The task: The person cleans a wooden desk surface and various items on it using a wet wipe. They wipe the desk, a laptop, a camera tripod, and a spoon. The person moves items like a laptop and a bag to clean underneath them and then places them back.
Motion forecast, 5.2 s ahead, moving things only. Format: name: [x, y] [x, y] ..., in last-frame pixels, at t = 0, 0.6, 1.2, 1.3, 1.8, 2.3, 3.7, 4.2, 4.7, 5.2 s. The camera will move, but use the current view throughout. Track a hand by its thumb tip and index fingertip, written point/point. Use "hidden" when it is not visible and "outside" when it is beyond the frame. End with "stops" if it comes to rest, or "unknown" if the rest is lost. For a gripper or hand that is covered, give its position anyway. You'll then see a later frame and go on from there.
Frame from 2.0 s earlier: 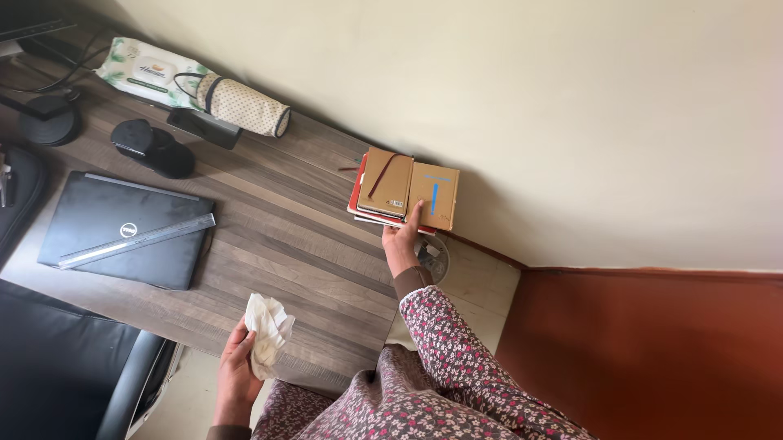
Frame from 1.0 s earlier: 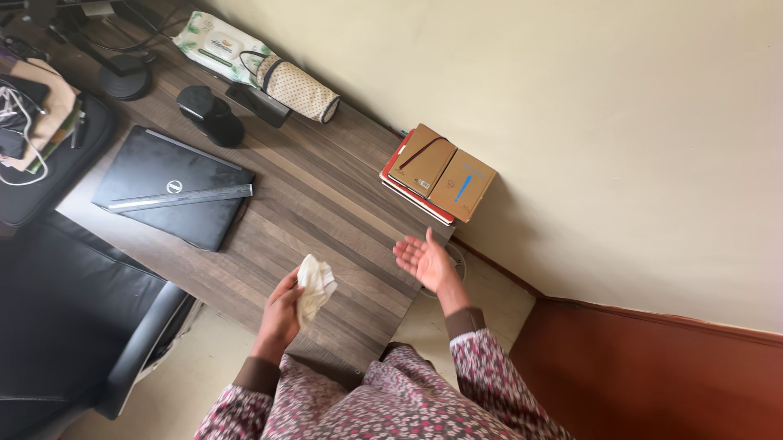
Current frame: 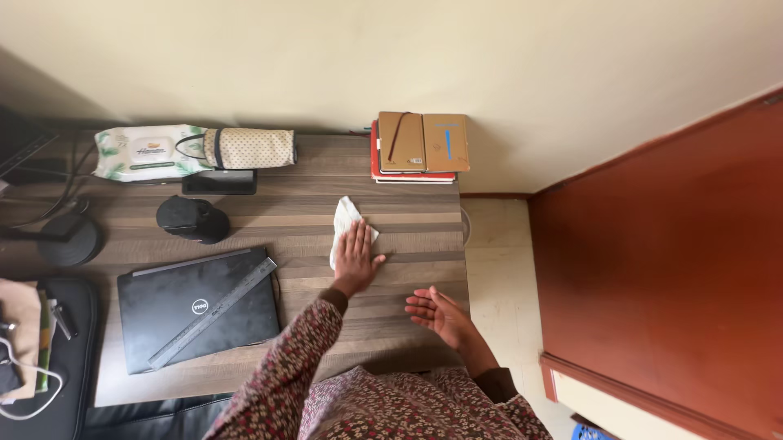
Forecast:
white wet wipe: [349, 229] [306, 169] [296, 198] [296, 198] [296, 198] [296, 198] [273, 161] [293, 197] [294, 214] [294, 264]
polka-dot pouch: [250, 148] [250, 148] [249, 144] [247, 143] [385, 129] [433, 128] stops
left hand: [384, 254]/[368, 225] [334, 176]/[317, 154] [255, 157]/[259, 162] [253, 156]/[257, 160] [380, 144]/[392, 149] [425, 169]/[431, 175] [301, 166]/[266, 157] [333, 200]/[293, 188] [332, 220]/[291, 213] [326, 268]/[286, 263]
right hand: [436, 288]/[416, 294] [442, 287]/[425, 294] [432, 269]/[415, 278] [433, 268]/[417, 278] [441, 268]/[424, 276] [445, 271]/[428, 278] [421, 271]/[407, 279] [406, 271]/[393, 280] [405, 274]/[392, 281] [399, 283]/[387, 291]

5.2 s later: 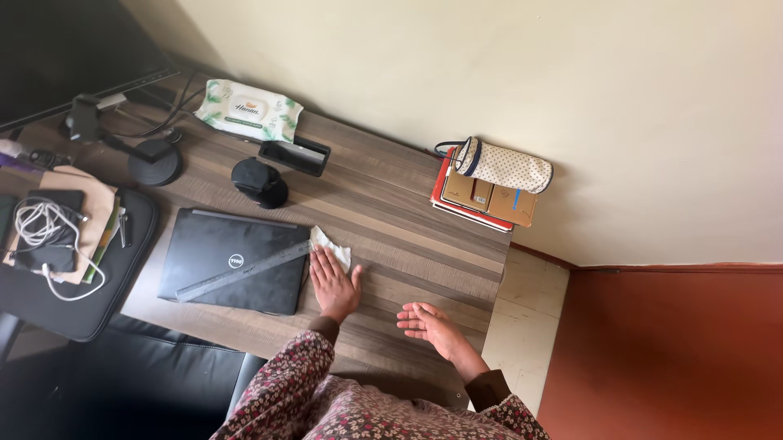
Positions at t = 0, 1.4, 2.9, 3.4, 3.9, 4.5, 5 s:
white wet wipe: [330, 252] [213, 332] [243, 299] [298, 294] [296, 299] [374, 280] [305, 298]
black Dell laptop: [236, 262] [236, 262] [291, 284] [349, 301] [342, 306] stops
clear plastic ruler: [243, 271] [243, 271] [243, 271] [243, 271] [367, 307] [313, 294] [352, 292]
left hand: [356, 266]/[322, 248] [217, 355]/[222, 320] [236, 291]/[236, 299] [297, 283]/[291, 289] [296, 286]/[290, 284] [360, 298]/[367, 266] [302, 302]/[304, 288]
right hand: [419, 305]/[405, 308] [319, 359]/[312, 363] [362, 264]/[374, 287] [405, 304]/[422, 317] [420, 283]/[433, 283] [388, 270]/[388, 271] [417, 277]/[416, 276]

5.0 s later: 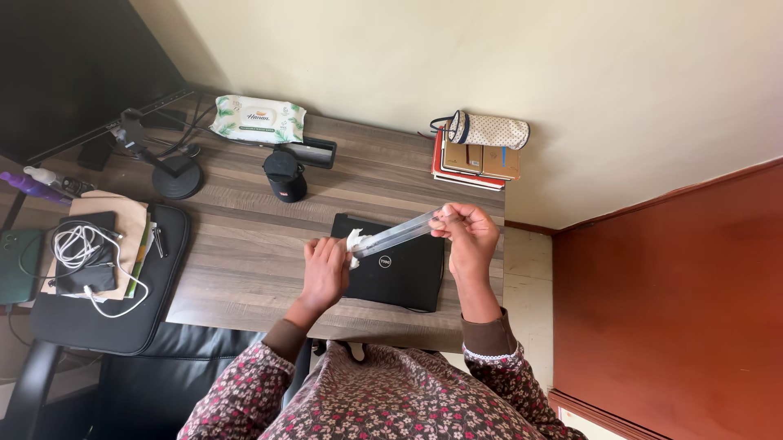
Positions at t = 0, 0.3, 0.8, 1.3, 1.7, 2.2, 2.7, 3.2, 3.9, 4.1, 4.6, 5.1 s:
white wet wipe: [355, 246] [357, 249] [387, 275] [430, 272] [377, 190] [392, 204] [389, 197] [442, 310] [392, 293] [392, 291] [386, 272] [347, 241]
clear plastic ruler: [394, 235] [406, 222] [433, 212] [388, 209] [370, 222] [378, 219] [386, 225] [432, 225] [457, 205] [458, 194] [467, 190] [467, 190]
left hand: [349, 255]/[349, 242] [350, 259]/[349, 250] [373, 288]/[375, 275] [396, 287]/[426, 269] [352, 210]/[374, 181] [362, 225]/[384, 198] [364, 217]/[383, 188] [418, 316]/[446, 307] [374, 293]/[393, 282] [373, 292]/[392, 280] [368, 278]/[384, 263] [363, 251]/[353, 232]
right hand: [448, 208]/[447, 208] [464, 199]/[482, 186] [424, 215]/[443, 191] [435, 236]/[391, 219] [398, 301]/[386, 242] [410, 303]/[394, 245] [416, 297]/[400, 247] [444, 252]/[430, 232] [481, 220]/[472, 206] [477, 209]/[472, 193] [439, 213]/[448, 196] [414, 297]/[430, 268]

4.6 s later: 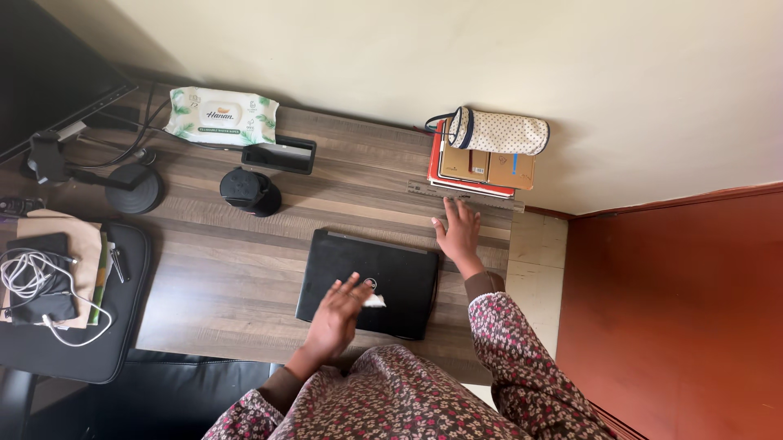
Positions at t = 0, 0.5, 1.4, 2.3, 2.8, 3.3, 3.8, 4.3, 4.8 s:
white wet wipe: [372, 301] [330, 259] [428, 264] [322, 265] [367, 267] [394, 272] [397, 282] [418, 320] [373, 269]
left hand: [352, 308]/[370, 291] [349, 270]/[337, 248] [442, 295]/[435, 261] [363, 292]/[339, 263] [367, 279]/[371, 259] [385, 276]/[386, 278] [391, 284]/[390, 285] [407, 322]/[415, 319] [364, 275]/[370, 263]
right hand: [435, 220]/[446, 200] [405, 319]/[424, 287] [411, 339]/[442, 286] stops

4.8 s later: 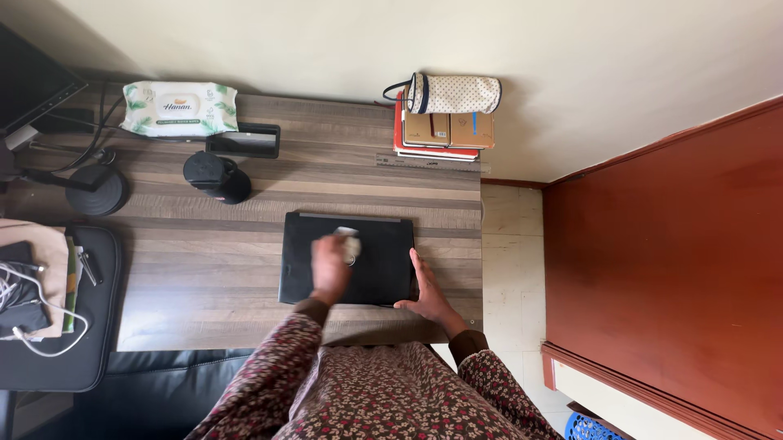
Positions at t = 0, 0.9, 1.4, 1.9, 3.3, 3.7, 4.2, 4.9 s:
white wet wipe: [349, 246] [342, 275] [375, 271] [507, 228] hidden hidden hidden hidden
green and white wet wipes pack: [180, 109] [180, 109] [180, 109] [180, 109] [173, 104] [188, 81] [323, 217] [326, 232]
left hand: [340, 253]/[345, 240] [336, 277]/[344, 262] [364, 264]/[366, 261] [373, 244]/[375, 235] [138, 116]/[131, 115] [157, 105]/[149, 112] [279, 248]/[281, 249] [297, 264]/[294, 248]
right hand: [393, 305]/[414, 248] [396, 304]/[416, 246] [374, 280]/[378, 257] [505, 231]/[517, 226] [348, 223]/[347, 212] [332, 228]/[331, 218] [353, 225]/[348, 211] [343, 246]/[346, 230]

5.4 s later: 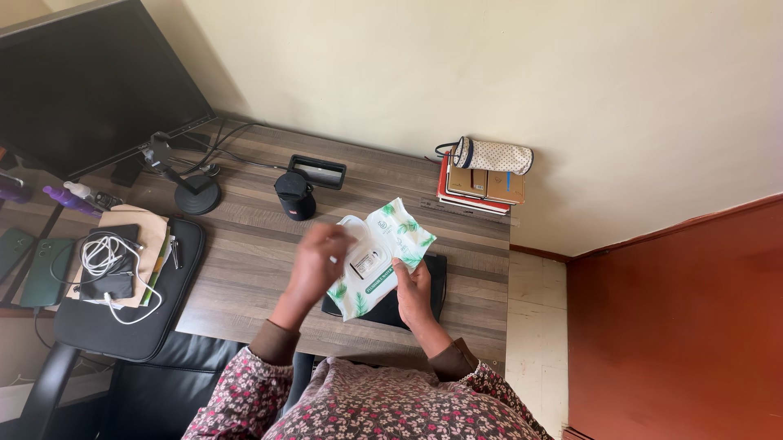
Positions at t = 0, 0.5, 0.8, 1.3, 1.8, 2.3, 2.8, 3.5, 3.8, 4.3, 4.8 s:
green and white wet wipes pack: [378, 258] [377, 259] [389, 250] [393, 250] [396, 259] [395, 272] [401, 268] [414, 270] [414, 272] [411, 274] [404, 273]
white wet wipe: hidden hidden hidden hidden hidden hidden hidden [370, 253] [350, 288] [367, 310] [367, 345]
left hand: [347, 245]/[353, 241] [367, 259]/[370, 255] [363, 269]/[368, 264] [379, 255]/[375, 254] [384, 261]/[377, 261] [389, 269]/[384, 268] [385, 263]/[384, 267] [343, 234]/[351, 234] [354, 245]/[374, 250] [383, 260]/[381, 239] [406, 302]/[393, 267]
right hand: [397, 262]/[395, 251] [394, 262]/[394, 251] [409, 255]/[408, 246] [408, 259]/[411, 248] [409, 264]/[411, 253] [409, 269]/[394, 259] [412, 270]/[405, 253] [430, 269]/[426, 256] [438, 270]/[431, 256] [410, 272]/[417, 257] [431, 267]/[414, 258]

